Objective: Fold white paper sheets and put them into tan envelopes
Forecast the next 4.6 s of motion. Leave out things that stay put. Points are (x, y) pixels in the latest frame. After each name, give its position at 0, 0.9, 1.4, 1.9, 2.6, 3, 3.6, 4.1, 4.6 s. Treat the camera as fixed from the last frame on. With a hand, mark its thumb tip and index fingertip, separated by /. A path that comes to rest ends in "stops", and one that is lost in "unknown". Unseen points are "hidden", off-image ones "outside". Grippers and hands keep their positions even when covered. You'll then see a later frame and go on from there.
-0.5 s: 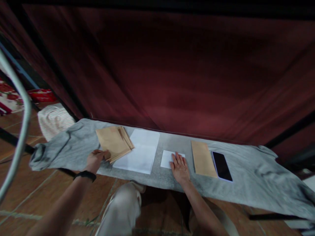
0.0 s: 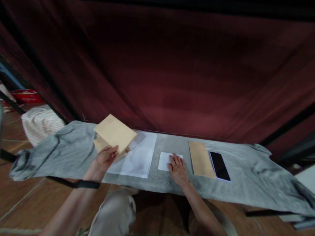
tan envelope: (116, 134) (151, 147) (137, 149) (140, 151) stops
left hand: (120, 146)/(112, 149) (144, 140)/(144, 138) (134, 140)/(133, 139) (136, 140)/(130, 133) (167, 167)/(166, 156) (167, 168)/(167, 157) (167, 169)/(168, 158) (166, 170)/(167, 157) (169, 174)/(165, 160)
right hand: (170, 164)/(171, 156) (164, 157)/(162, 155) (169, 158)/(168, 151) (164, 165)/(165, 155) (177, 162)/(177, 154) (171, 164)/(172, 156) (170, 163)/(170, 155) (173, 163)/(174, 154) (173, 162)/(174, 153)

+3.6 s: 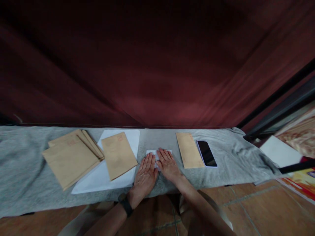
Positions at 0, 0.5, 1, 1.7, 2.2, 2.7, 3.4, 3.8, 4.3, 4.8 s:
tan envelope: (119, 155) (119, 155) (119, 155) (116, 152) (122, 153) (123, 154) (128, 146) (130, 141) (137, 138) (139, 142)
left hand: (155, 169)/(155, 156) (154, 170)/(154, 156) (157, 174)/(152, 160) (136, 159)/(133, 149) (132, 170)/(125, 155) (128, 177)/(131, 159) (123, 150)/(121, 148) (126, 146)/(126, 143) (135, 144)/(134, 140) (123, 138)/(125, 136)
right hand: (158, 162)/(157, 152) (161, 160)/(162, 150) (161, 160)/(162, 150) (157, 164)/(156, 154) (147, 162)/(144, 159) (133, 170)/(134, 171) (139, 156)/(141, 157) (140, 157)/(140, 153) (149, 150)/(147, 151) unknown

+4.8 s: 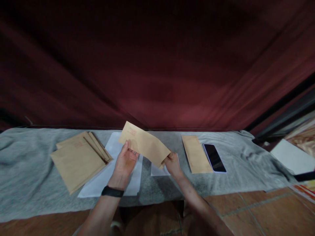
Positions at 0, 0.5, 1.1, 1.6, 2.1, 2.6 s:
tan envelope: (145, 144) (137, 149) (137, 149) (140, 149) (136, 150) (126, 148)
left hand: (129, 141)/(131, 138) (118, 147)/(132, 133) (116, 144)/(130, 132) (126, 144)/(136, 133) (115, 142)/(128, 131) (102, 142)/(118, 135)

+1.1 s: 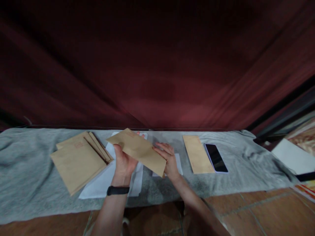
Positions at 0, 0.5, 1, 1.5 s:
tan envelope: (138, 149) (141, 149) (138, 150) (128, 149)
left hand: (117, 145)/(131, 132) (127, 145)/(136, 133) (116, 142)/(129, 131) (103, 142)/(119, 135)
right hand: (154, 158)/(155, 146) (157, 159)/(153, 150) (160, 159)/(154, 148) (156, 156)/(153, 159)

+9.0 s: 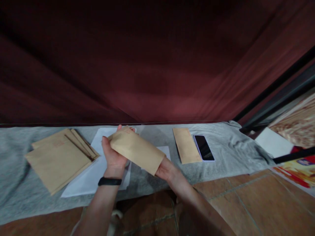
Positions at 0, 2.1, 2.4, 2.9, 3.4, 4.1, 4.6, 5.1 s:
tan envelope: (137, 149) (137, 155) (136, 160) (123, 154) (124, 158) (124, 156) (127, 156) (134, 155)
folded white paper: (159, 155) (159, 155) (159, 155) (159, 155) (158, 157) (168, 152) (167, 153) (165, 154)
left hand: (103, 136)/(122, 128) (151, 177)/(153, 153) (142, 176)/(144, 147) (135, 165)/(130, 140) (135, 166)/(132, 142) (135, 164)/(131, 141) (137, 165)/(136, 143) (143, 166)/(142, 143)

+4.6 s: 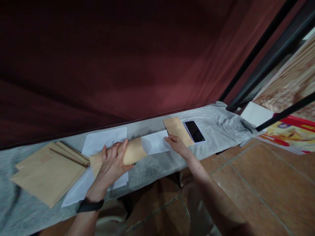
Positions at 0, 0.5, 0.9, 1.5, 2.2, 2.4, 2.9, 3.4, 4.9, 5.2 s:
tan envelope: (120, 155) (126, 153) (131, 152) (133, 149) (133, 147) (133, 147) (142, 135) (143, 135) (145, 145) (145, 145)
left hand: (133, 162)/(126, 141) (138, 161)/(132, 140) (141, 160)/(135, 139) (143, 157)/(136, 138) (144, 156)/(138, 137) (144, 156)/(138, 138) (144, 150)/(129, 133) (147, 148)/(145, 147) (141, 155)/(137, 146) (151, 137)/(151, 129)
right hand: (164, 139)/(166, 144) (158, 140)/(158, 147) (153, 145)/(155, 152) (154, 143)/(154, 149) (156, 145)/(155, 144) (157, 144)/(158, 136) (157, 140)/(159, 141) (159, 140)/(159, 141) (151, 156)/(150, 145) (151, 157)/(150, 146)

